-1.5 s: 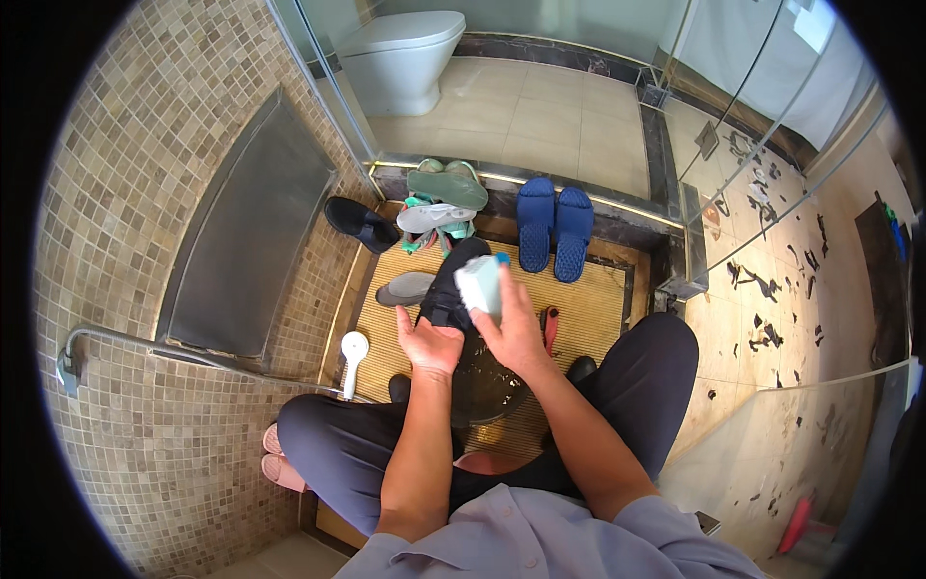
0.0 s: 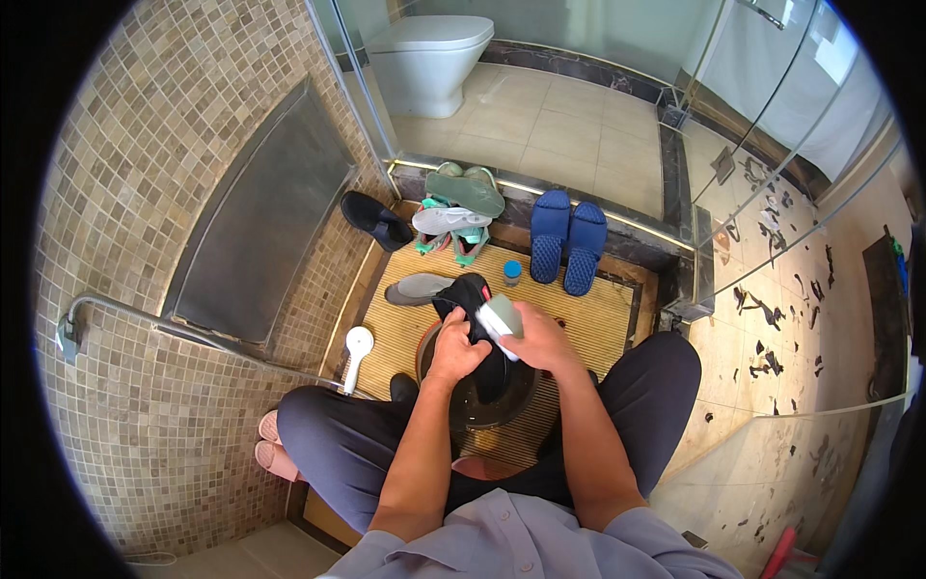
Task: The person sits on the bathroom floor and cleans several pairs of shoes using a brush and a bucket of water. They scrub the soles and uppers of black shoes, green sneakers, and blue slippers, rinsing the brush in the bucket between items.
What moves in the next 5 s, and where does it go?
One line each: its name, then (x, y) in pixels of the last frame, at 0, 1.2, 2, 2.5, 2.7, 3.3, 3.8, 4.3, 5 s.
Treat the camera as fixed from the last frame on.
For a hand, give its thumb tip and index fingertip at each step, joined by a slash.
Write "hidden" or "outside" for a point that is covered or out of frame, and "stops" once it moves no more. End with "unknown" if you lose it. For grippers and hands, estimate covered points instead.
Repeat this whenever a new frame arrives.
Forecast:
black slip-on shoe: (475, 326) (491, 342) (477, 309) (487, 314) (476, 343) (489, 357) (474, 334) (455, 318) (439, 319)
pale green scrub brush: (501, 323) (512, 303) (513, 309) (524, 283) (498, 325) (498, 322) (523, 315) (505, 309) (491, 308)
left hand: (482, 342)/(481, 331) (479, 330)/(477, 303) (424, 293)/(482, 284) (436, 293)/(488, 295) (443, 298)/(478, 305) (477, 345)/(479, 346) (424, 319)/(450, 299) (412, 314)/(435, 292) (402, 314)/(426, 295)
right hand: (504, 333)/(517, 302) (515, 296)/(517, 294) (510, 327)/(531, 291) (517, 308)/(542, 276) (504, 333)/(521, 308) (505, 320)/(511, 315) (519, 309)/(521, 320) (501, 312)/(512, 303) (485, 325)/(501, 296)

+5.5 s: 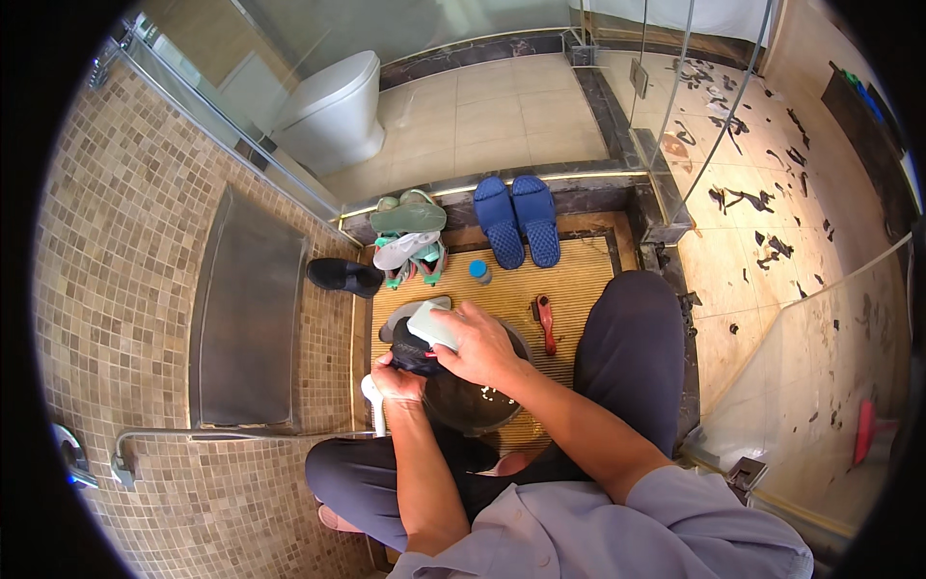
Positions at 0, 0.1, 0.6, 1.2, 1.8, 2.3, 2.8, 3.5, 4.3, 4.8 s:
black slip-on shoe: (412, 350) (420, 345) (417, 348) (435, 349) (470, 365) (494, 364) (495, 367) (492, 374) (440, 341) (438, 318)
pale green scrub brush: (431, 324) (447, 315) (437, 321) (472, 289) (474, 287) (478, 293) (472, 303) (471, 293) (471, 296) (475, 282)
left hand: (389, 351)/(405, 330) (391, 351)/(406, 329) (391, 349)/(408, 331) (388, 350)/(403, 335) (509, 353)/(494, 355) (515, 366)/(515, 368) (475, 364)/(485, 355) (474, 373)/(478, 373) (423, 356)/(433, 337) (423, 352)/(435, 325)
right hand: (444, 344)/(443, 308) (449, 340)/(449, 305) (451, 338)/(451, 304) (472, 307)/(491, 276) (474, 296)/(497, 270) (476, 303)/(494, 275) (471, 310)/(486, 281) (470, 301)/(486, 275) (468, 301)/(483, 274) (480, 276)/(476, 275)

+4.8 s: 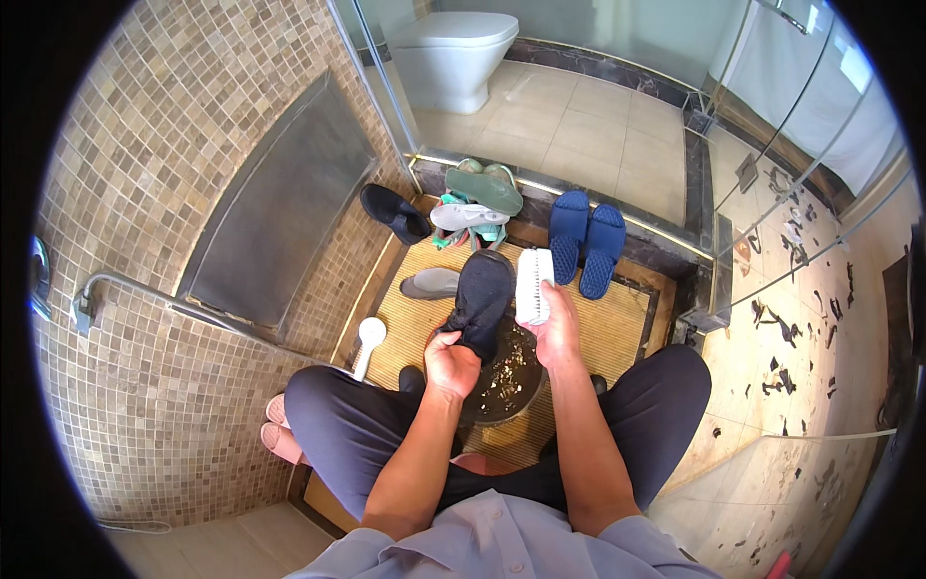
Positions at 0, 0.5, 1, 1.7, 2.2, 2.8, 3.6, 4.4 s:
black slip-on shoe: (482, 301) (475, 306) (419, 333) (478, 323) (431, 322) (422, 262) (376, 248) (372, 231)
pale green scrub brush: (534, 285) (533, 282) (446, 347) (531, 282) (537, 280) (569, 253) (544, 285) (545, 300)
left hand: (453, 327)/(474, 306) (446, 320)/(467, 305) (440, 324)/(466, 319) (454, 324)/(473, 308) (412, 315)/(438, 294) (410, 278)/(426, 256) (373, 279)/(375, 262) (372, 263)/(375, 248)
right hand: (545, 282)/(536, 278) (554, 283)/(536, 266) (459, 348)/(450, 321) (553, 282)/(531, 264) (557, 280)/(539, 262) (598, 253)/(572, 232) (553, 281)/(547, 267) (554, 294)/(554, 289)

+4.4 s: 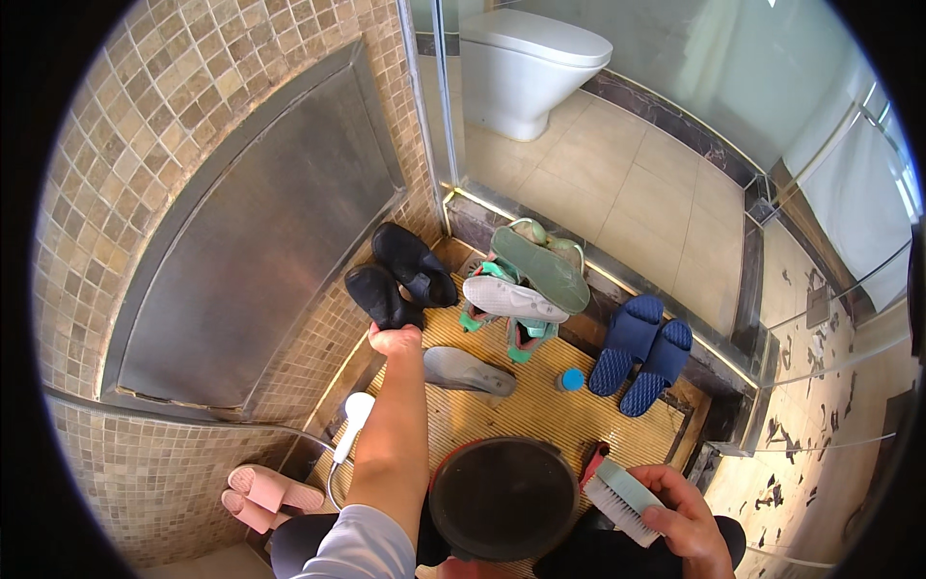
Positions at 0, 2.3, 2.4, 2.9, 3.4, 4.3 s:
pale green scrub brush: (625, 501) (580, 540) (579, 543) (577, 535) stops
gray insole: (514, 300) (508, 298) (497, 296) (508, 304) (504, 304) (474, 356)
green insole: (541, 269) (541, 269) (541, 269) (541, 269) (542, 277) (518, 362)
left hand: (371, 320)/(378, 299) (536, 306)/(521, 308) (529, 301)/(522, 309) (523, 300)/(529, 307) (534, 294)/(529, 297) (490, 354)/(487, 335)
right hand: (645, 510)/(633, 476) (593, 557)/(599, 532) (596, 558)/(602, 534) (596, 551)/(600, 526) (595, 551)/(601, 530) (584, 548)/(601, 522)

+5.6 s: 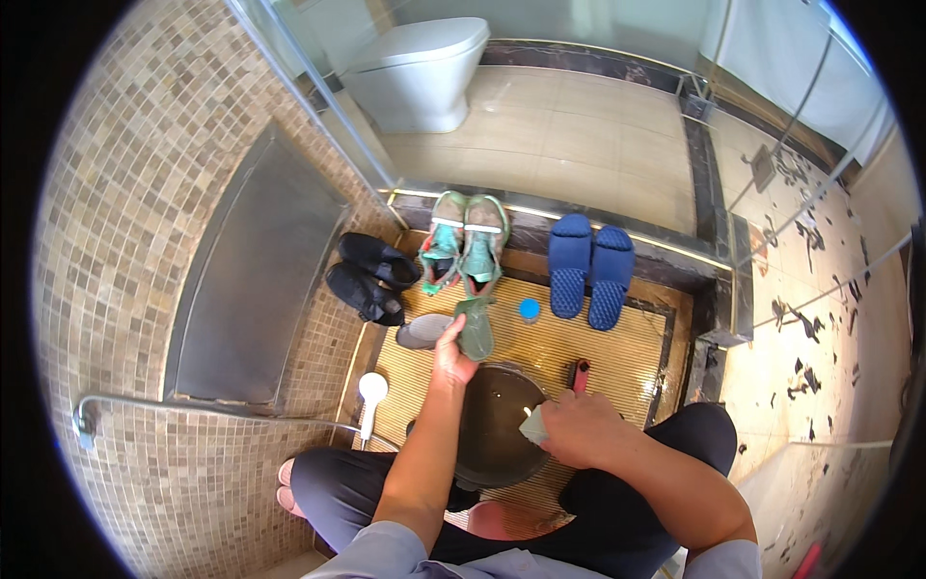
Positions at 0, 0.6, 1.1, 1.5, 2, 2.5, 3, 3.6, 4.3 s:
gray insole: hidden hidden hidden hidden (419, 287) (376, 317) (365, 324) (382, 366) (431, 343)
green insole: (475, 327) (488, 331) (491, 335) (482, 323) (417, 324) (370, 347) (363, 350) (376, 336) (400, 318)
left hand: (461, 316)/(471, 310) (463, 313)/(486, 319) (475, 320)/(486, 326) (477, 318)/(479, 310) (404, 335)/(401, 311) (351, 336)/(352, 319) (346, 332)/(342, 314) (361, 315)/(349, 319) (361, 315)/(360, 307)

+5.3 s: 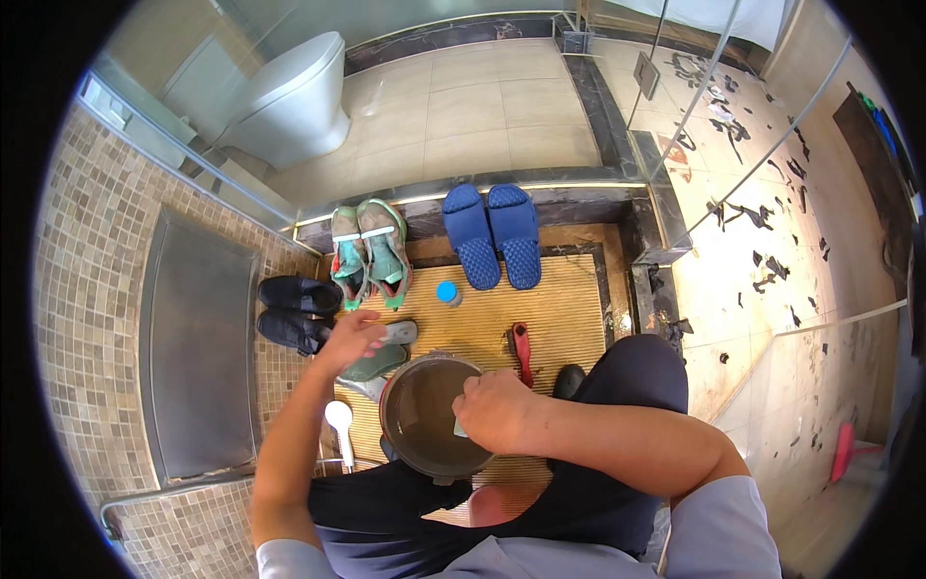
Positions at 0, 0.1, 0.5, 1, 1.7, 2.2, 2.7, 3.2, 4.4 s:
pale green scrub brush: (462, 424) (460, 425) (514, 421) (517, 432) (481, 402) (483, 411) (480, 411) (482, 400) (434, 341)
blue slipper: (514, 236) (514, 236) (514, 236) (510, 213) (440, 394) (470, 398) (474, 400) (474, 401) (438, 380)
left hand: (380, 327)/(377, 317) (411, 308)/(408, 300) (501, 243)/(498, 244) (478, 208)/(484, 206) (406, 384)/(419, 376) (444, 385)/(447, 382) (450, 388)/(458, 389) (450, 386)/(453, 389) (388, 368)/(434, 331)
right hand: (484, 424)/(479, 405) (481, 423)/(477, 404) (487, 445)/(482, 425) (492, 458)/(490, 441) (494, 396)/(491, 382) (494, 414)/(494, 390) (496, 407)/(494, 392) (498, 402)/(494, 386) (447, 367)/(430, 316)

